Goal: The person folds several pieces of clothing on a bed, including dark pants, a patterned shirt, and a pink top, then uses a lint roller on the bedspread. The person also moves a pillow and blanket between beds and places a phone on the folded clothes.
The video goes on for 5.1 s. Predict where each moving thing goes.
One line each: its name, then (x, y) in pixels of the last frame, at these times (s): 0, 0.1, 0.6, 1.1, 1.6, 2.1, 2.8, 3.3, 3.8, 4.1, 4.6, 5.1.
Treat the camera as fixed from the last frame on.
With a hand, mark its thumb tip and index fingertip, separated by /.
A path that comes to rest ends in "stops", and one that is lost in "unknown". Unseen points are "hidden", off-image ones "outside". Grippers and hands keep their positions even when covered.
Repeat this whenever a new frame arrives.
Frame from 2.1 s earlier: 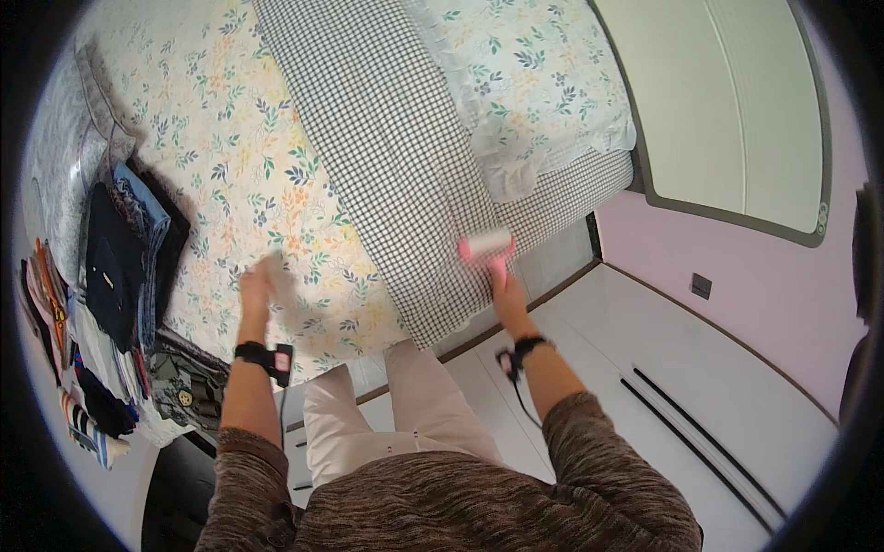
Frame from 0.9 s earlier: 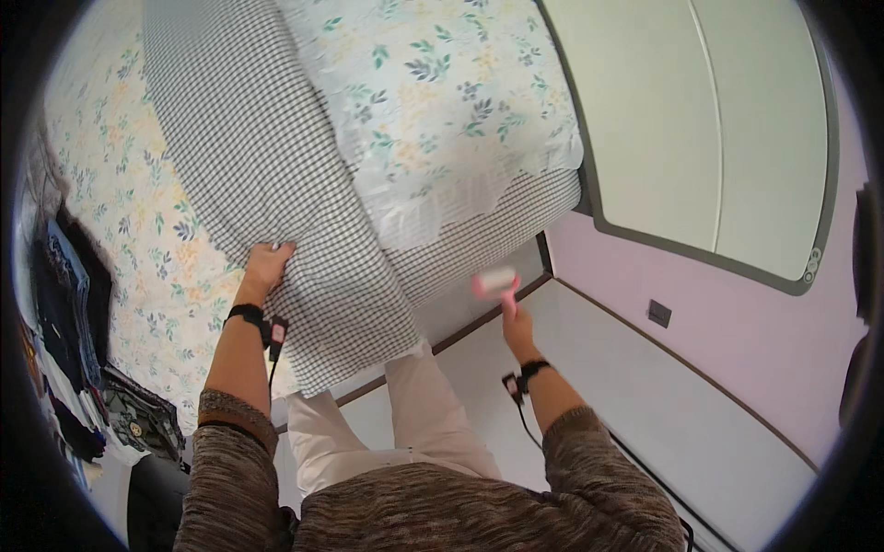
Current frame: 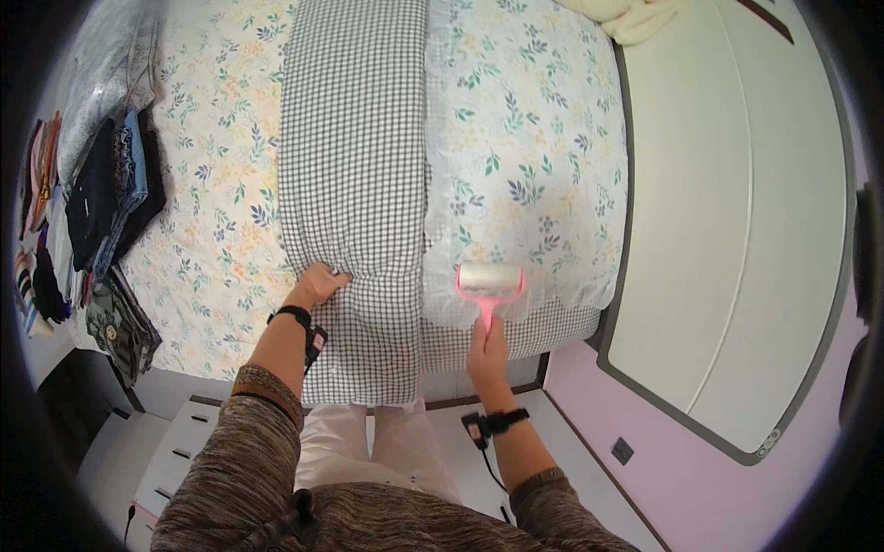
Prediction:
pink lint roller: (489, 288) (493, 245) outside (536, 130) (541, 243) outside (581, 252) (582, 184) (597, 26) (609, 120) (588, 306) (481, 316)
left hand: (349, 278)/(326, 290) (350, 280)/(326, 290) (356, 291)/(340, 295) (349, 288)/(331, 297) (346, 287)/(324, 294) (347, 290)/(330, 298) (348, 285)/(324, 289) (345, 287)/(320, 292) (344, 289)/(330, 297) (343, 289)/(328, 297) (345, 282)/(323, 291) (358, 272)/(345, 283)
right hand: (480, 324)/(481, 324) (483, 275)/(485, 277) outside/(502, 15) (543, 151)/(540, 169) (542, 270)/(532, 279) outside/(549, 20) (588, 275)/(578, 293) (593, 203)/(583, 227) (615, 31)/(616, 57) (627, 130)/(622, 159) (599, 318)/(590, 334) (480, 343)/(480, 343)

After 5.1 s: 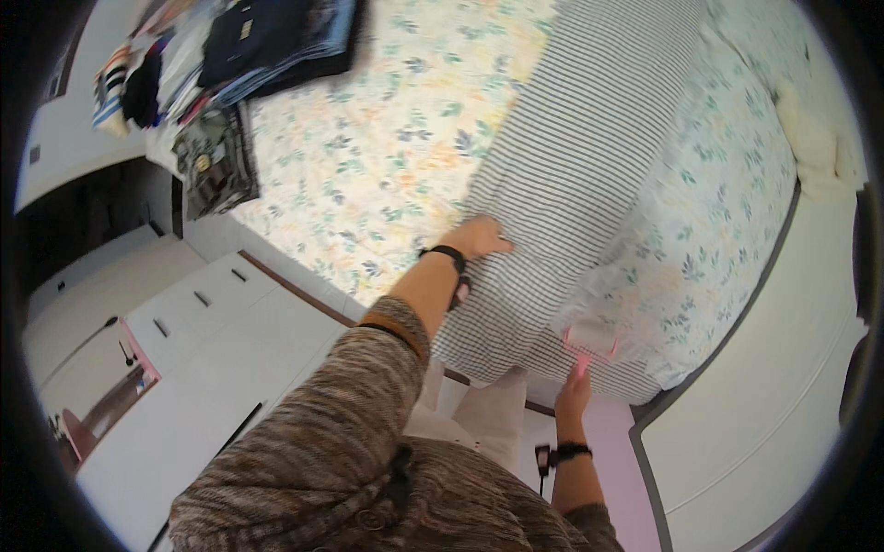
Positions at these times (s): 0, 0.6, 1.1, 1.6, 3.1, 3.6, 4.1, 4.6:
pink lint roller: (588, 344) (548, 91) outside (436, 271) (398, 252) (399, 263) (345, 207) (259, 191)
left hand: (514, 245)/(491, 245) (417, 257)/(404, 269) (354, 156)/(336, 180) (354, 161)/(330, 180) (354, 165)/(335, 181) (318, 267)/(312, 285) (283, 270)/(286, 285) (239, 285)/(244, 302)
right hand: (575, 367)/(572, 365) (550, 116)/(546, 131) outside (422, 294)/(417, 295) (383, 270)/(386, 276) (386, 280)/(399, 283) (342, 225)/(356, 242) (262, 218)/(274, 218)

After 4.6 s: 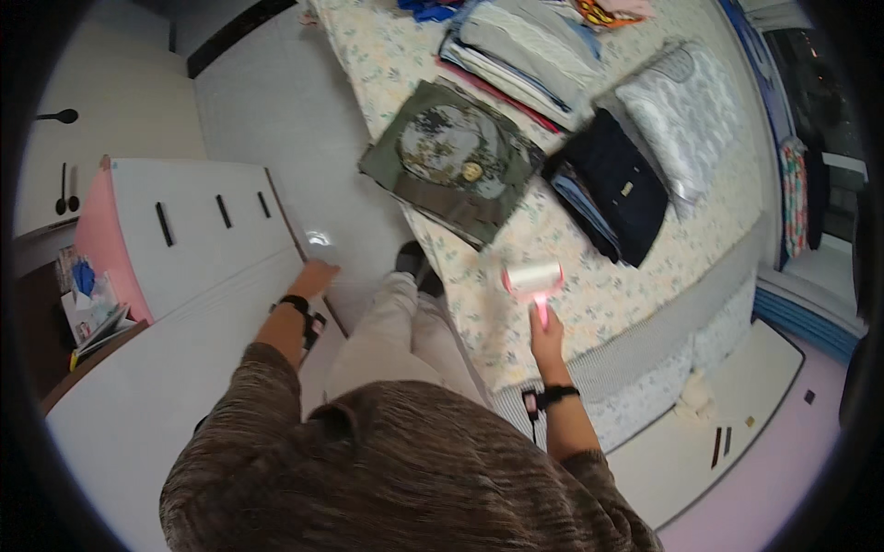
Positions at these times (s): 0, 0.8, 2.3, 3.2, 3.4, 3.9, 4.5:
pink lint roller: (535, 286) (467, 167) (357, 5) (412, 71) (419, 74) (382, 97) (453, 146)
left hand: (338, 268)/(325, 284) (319, 248)/(307, 264) (259, 111)/(247, 129) (268, 63)/(249, 75) (267, 59)/(249, 67) (284, 14)/(269, 16) outside
right hand: (533, 313)/(534, 315) (472, 200)/(483, 203) (350, 12)/(362, 17) (405, 79)/(411, 96) (408, 76)/(407, 98) (375, 98)/(379, 123) (435, 145)/(431, 161)

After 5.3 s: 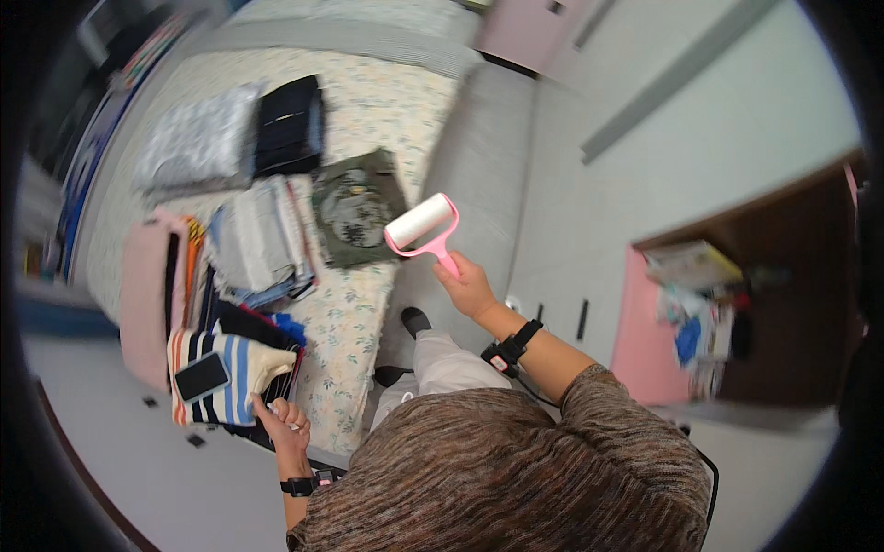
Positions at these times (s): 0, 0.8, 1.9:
pink lint roller: (427, 232) (645, 338) hidden
left hand: (252, 394)/(280, 421) (388, 329)/(398, 324) (277, 475)/(296, 496)
right hand: (434, 268)/(443, 267) (635, 358)/(634, 358) (516, 306)/(519, 277)

